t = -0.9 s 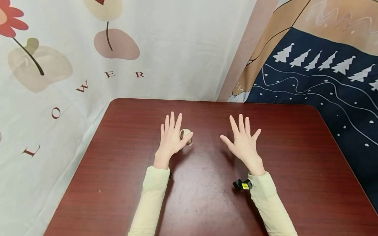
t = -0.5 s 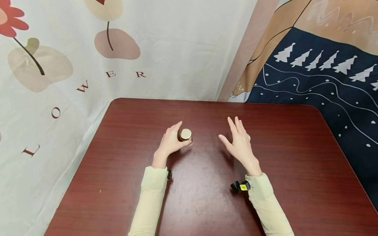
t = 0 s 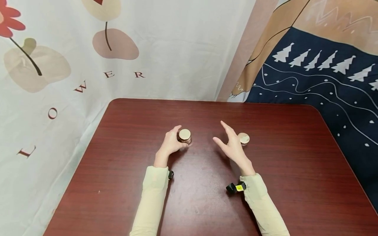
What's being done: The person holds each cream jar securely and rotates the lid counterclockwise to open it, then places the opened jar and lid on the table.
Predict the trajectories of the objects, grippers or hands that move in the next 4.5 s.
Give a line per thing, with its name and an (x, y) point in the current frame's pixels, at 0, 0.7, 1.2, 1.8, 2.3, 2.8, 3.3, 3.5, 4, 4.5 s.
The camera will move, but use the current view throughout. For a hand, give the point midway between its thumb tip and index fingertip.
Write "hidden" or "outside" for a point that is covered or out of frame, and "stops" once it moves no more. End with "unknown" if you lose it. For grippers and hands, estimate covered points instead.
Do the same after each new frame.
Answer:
gold cream jar: (185, 140) (185, 139) (186, 139) (195, 132) (207, 128) (220, 129) stops
gold jar lid with white lining: (185, 134) (185, 134) (187, 133) (195, 127) (209, 121) (222, 123) (223, 124) (223, 122) stops
left hand: (179, 135) (180, 139) (183, 139) (191, 133) (204, 128) (217, 130) stops
right hand: (213, 130) (200, 135) (199, 134) (205, 126) (217, 121) (224, 122) (220, 123) (219, 122) (217, 118) (216, 119)

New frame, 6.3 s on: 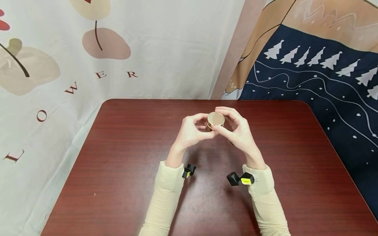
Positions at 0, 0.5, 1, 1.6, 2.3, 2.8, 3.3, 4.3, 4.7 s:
gold cream jar: (213, 126) (213, 126) (213, 126) (212, 126) (212, 125) (212, 125) (212, 125) (202, 124) (201, 125)
gold jar lid with white lining: (216, 119) (215, 118) (215, 119) (214, 119) (214, 118) (214, 118) (217, 116) (234, 117) (244, 124)
left hand: (210, 126) (210, 126) (209, 126) (209, 126) (209, 125) (209, 126) (210, 127) (197, 126) (196, 128)
right hand: (211, 120) (212, 119) (211, 117) (210, 117) (209, 117) (209, 118) (210, 116) (229, 118) (237, 124)

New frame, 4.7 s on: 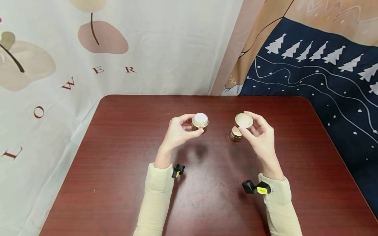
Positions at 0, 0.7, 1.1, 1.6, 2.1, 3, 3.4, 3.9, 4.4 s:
gold jar lid with white lining: (244, 121) (264, 129) (270, 131) (278, 135) (283, 139) (281, 142) (280, 143) (271, 147) (266, 152)
right hand: (237, 121) (256, 128) (265, 132) (273, 133) (277, 138) (276, 140) (272, 142) (263, 146) (258, 151)

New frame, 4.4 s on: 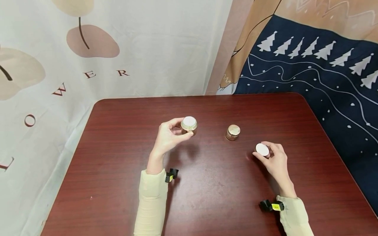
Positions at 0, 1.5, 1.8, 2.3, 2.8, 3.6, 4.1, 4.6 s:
gold cream jar: (189, 125) (187, 130) (184, 133) (182, 136) (182, 139) (182, 144) stops
left hand: (185, 128) (182, 132) (180, 136) (178, 138) (177, 141) (177, 146) stops

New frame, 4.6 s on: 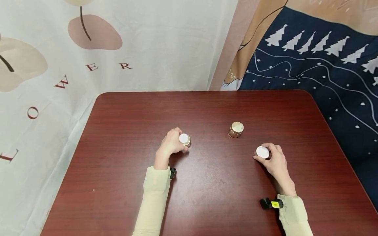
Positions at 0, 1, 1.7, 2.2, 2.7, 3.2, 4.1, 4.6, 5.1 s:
gold cream jar: (236, 132) (236, 132) (236, 131) (236, 131) (236, 131) (234, 126) (223, 112) (219, 107) (217, 107)
gold jar lid: (237, 127) (237, 127) (237, 126) (237, 127) (237, 127) (236, 122) (226, 106) (221, 99) (219, 99)
left hand: (180, 141) (218, 129) (229, 129) (231, 130) (231, 130) (229, 125) (219, 111) (216, 105) (214, 106)

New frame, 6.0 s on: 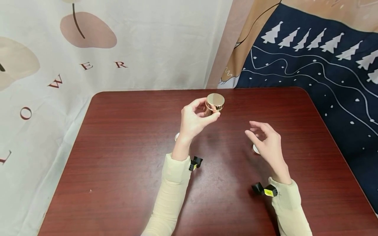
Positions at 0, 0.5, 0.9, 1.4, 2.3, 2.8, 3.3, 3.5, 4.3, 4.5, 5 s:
gold cream jar: (213, 108) (216, 112) (218, 114) (216, 116) (214, 119) stops
gold jar lid: (216, 100) (218, 104) (221, 107) (219, 109) (218, 113) stops
left hand: (210, 108) (212, 111) (214, 114) (213, 115) (211, 120) stops
right hand: (244, 128) (234, 113) (216, 108) (212, 109) (209, 112) (213, 115) (214, 114) (214, 112) stops

